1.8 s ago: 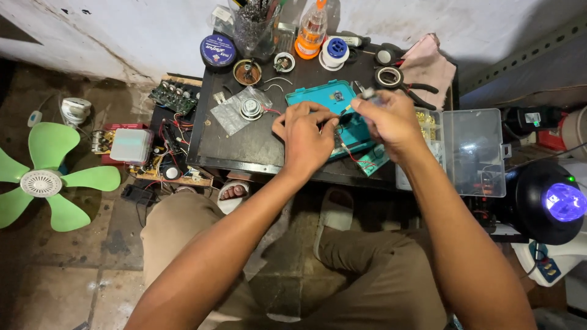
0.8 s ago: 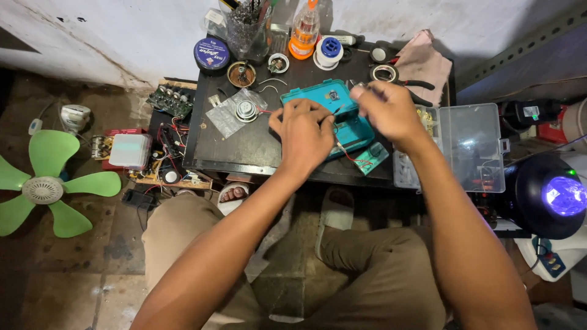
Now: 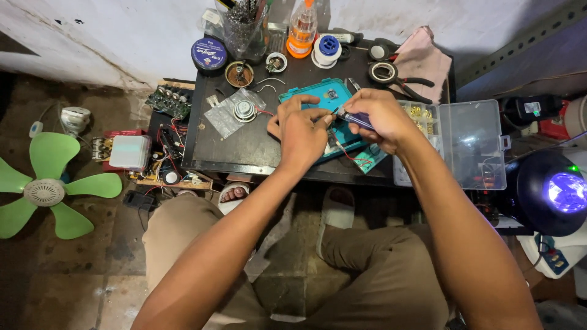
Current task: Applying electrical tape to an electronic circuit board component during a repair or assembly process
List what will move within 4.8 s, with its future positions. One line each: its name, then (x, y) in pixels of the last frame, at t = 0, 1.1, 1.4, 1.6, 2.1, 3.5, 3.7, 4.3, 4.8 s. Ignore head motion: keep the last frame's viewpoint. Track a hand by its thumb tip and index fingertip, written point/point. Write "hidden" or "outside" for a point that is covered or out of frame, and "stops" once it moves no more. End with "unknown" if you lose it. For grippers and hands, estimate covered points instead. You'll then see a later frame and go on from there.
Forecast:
black electrical tape roll: (382, 73) (382, 73) (382, 73) (382, 73) (382, 73) (382, 73) (382, 73) (382, 70) (371, 84)
purple-blue lighter: (356, 119) (366, 92) (364, 92) (362, 91) (424, 68) hidden (380, 102) stops
left hand: (327, 114)/(331, 116) (329, 117)/(329, 118) (337, 118)/(330, 109) (337, 114)/(332, 113) (347, 86)/(259, 43) (311, 127)/(321, 113) (320, 121)/(328, 117) (309, 103)/(321, 88) (331, 85)/(330, 43)
right hand: (348, 106)/(345, 106) (341, 101)/(341, 90) (340, 101)/(340, 92) (336, 103)/(337, 94) (385, 59)/(388, 50) (373, 92)/(365, 87) (402, 86)/(396, 78) (385, 88)/(384, 78) (374, 79)/(367, 68)

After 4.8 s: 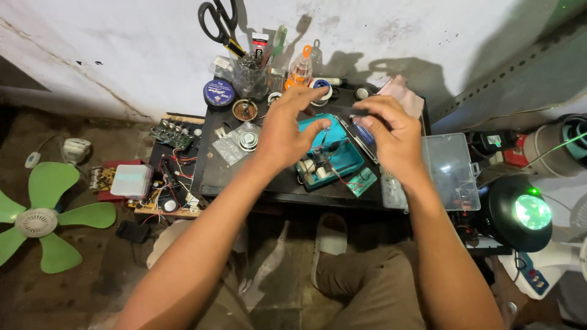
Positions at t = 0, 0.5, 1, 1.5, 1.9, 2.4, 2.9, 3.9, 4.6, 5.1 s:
black electrical tape roll: (360, 118) (339, 125) (351, 118) (343, 122) (353, 122) (366, 119) (364, 123) (342, 128) (358, 125) (357, 129)
left hand: (328, 119)/(327, 87) (331, 127)/(334, 109) (342, 128)/(335, 118) (335, 122)/(337, 121) (328, 136)/(333, 138) (338, 204)/(338, 205) (324, 135)/(325, 135) (326, 127)/(328, 116) (336, 132)/(329, 123) (333, 128)/(335, 123)
right hand: (362, 115)/(357, 106) (353, 130)/(346, 120) (349, 134)/(355, 124) (343, 137)/(346, 127) (353, 134)/(354, 124) (347, 137)/(360, 129) (340, 137)/(350, 132) (341, 132)/(356, 123) (353, 139)/(356, 127) (352, 139)/(353, 129)

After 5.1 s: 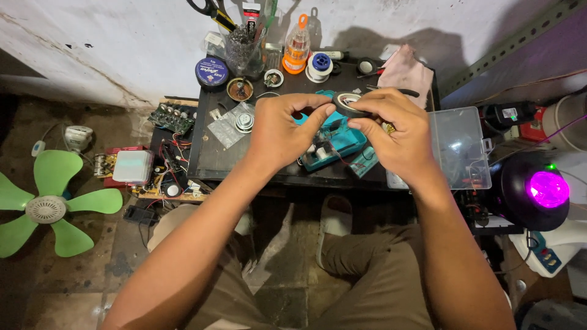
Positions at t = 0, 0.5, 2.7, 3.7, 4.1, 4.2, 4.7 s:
black electrical tape roll: (351, 104) (348, 108) (341, 110) (345, 111) (350, 123) stops
left hand: (329, 104)/(331, 99) (326, 105)/(332, 102) (336, 110)/(332, 99) (344, 118)/(343, 99) (338, 123)/(345, 119) (337, 123)/(345, 119) (332, 121)/(345, 117)
right hand: (350, 116)/(351, 105) (351, 110)/(351, 108) (498, 164)/(495, 153) (359, 119)/(351, 113) (357, 127)/(350, 122) stops

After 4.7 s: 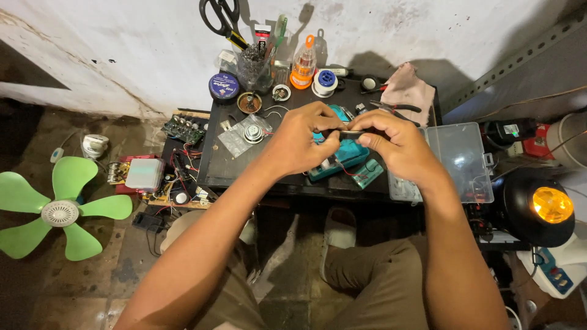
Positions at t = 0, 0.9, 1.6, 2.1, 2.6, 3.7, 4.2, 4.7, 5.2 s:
black electrical tape roll: (349, 134) (357, 110) (358, 113) (356, 113) (353, 111) (335, 112) (337, 120) (339, 123) (342, 120)
left hand: (336, 133)/(348, 129) (347, 120)/(341, 108) (344, 122)/(347, 110) (340, 120)/(348, 110) (340, 116)/(345, 107) (345, 124)/(339, 121) (347, 131)/(342, 127) (348, 136)/(341, 133) (349, 133)/(345, 127)
right hand: (359, 137)/(353, 132) (351, 132)/(356, 122) (350, 133)/(354, 125) (346, 131)/(352, 125) (342, 129)/(348, 125) (357, 116)/(357, 110) (357, 119)/(352, 120) (356, 122)/(358, 126) (362, 122)/(360, 124)

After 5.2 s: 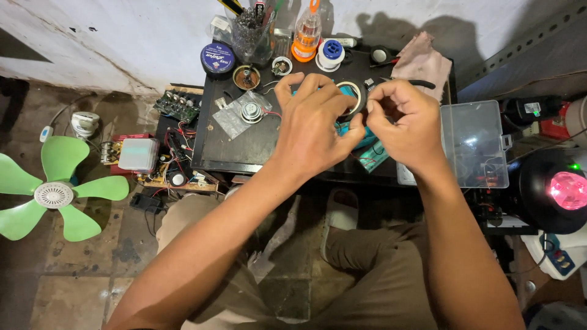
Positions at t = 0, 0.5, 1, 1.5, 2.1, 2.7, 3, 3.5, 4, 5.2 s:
black electrical tape roll: (349, 98) (354, 94) (353, 94) (347, 93) (349, 97) (351, 88) (358, 87) (364, 86) (384, 98) (371, 89)
left hand: (357, 114)/(353, 107) (358, 114)/(357, 106) (360, 111)/(357, 105) (360, 104)/(352, 101) (361, 109)/(355, 105) (359, 104)/(359, 101) (363, 107)/(363, 103) (365, 107)/(368, 98) (366, 114)/(373, 99) (356, 89)/(350, 71)
right hand: (371, 100)/(369, 103) (374, 101)/(371, 100) (373, 101)/(371, 99) (366, 99)/(365, 98) (371, 98)/(370, 100) (374, 97)/(371, 97) (377, 97)/(374, 97) (385, 93)/(382, 91) (395, 93)/(387, 80) (390, 85)/(388, 85)

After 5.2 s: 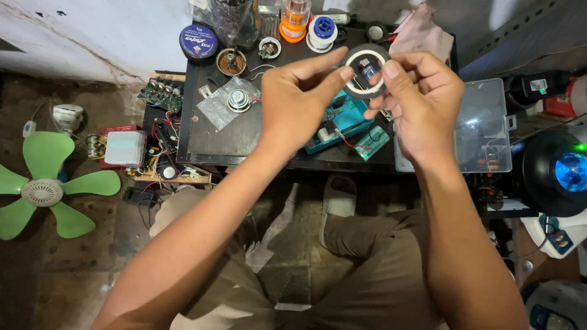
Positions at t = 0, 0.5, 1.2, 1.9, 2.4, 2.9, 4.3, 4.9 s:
black electrical tape roll: (366, 72) (356, 71) (361, 67) (396, 46) (394, 41) (375, 56) (363, 65) (384, 65)
left hand: (349, 72)/(343, 51) (344, 73)/(343, 67) (343, 65)/(340, 52) (387, 115)/(379, 63) (378, 114)/(376, 112) (361, 74)/(349, 32) (348, 70)/(357, 46) (353, 78)/(365, 62)
right hand: (387, 66)/(384, 65) (368, 79)/(382, 44) (368, 79)/(380, 40) (399, 62)/(398, 44) (396, 60)/(404, 42) (402, 59)/(385, 60) (356, 89)/(365, 79) (359, 84)/(371, 81)

